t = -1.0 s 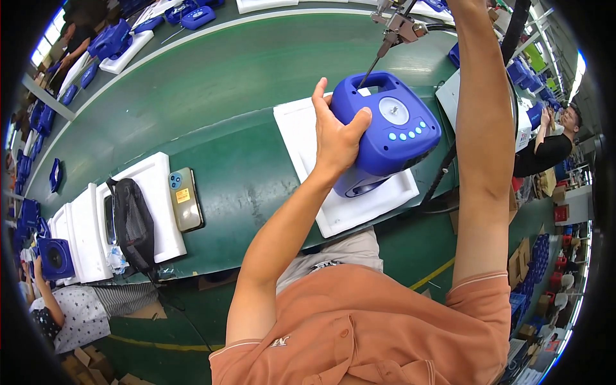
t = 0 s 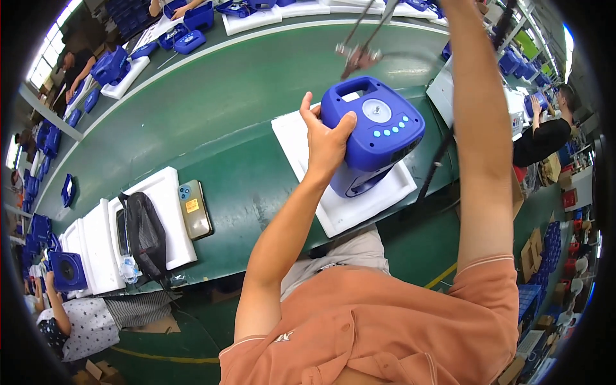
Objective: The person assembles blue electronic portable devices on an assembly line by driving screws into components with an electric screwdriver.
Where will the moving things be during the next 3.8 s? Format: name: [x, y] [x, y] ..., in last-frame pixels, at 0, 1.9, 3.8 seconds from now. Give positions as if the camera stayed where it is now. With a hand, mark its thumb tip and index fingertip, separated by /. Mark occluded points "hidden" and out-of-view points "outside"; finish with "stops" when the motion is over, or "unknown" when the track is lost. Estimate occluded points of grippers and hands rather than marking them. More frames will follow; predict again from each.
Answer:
blue portable speaker: [372, 131] [352, 111] [358, 113]
electric screwdriver: [362, 53] [399, 27] hidden
left hand: [349, 113]/[303, 96] [329, 109]/[293, 99] [358, 136]/[338, 114]

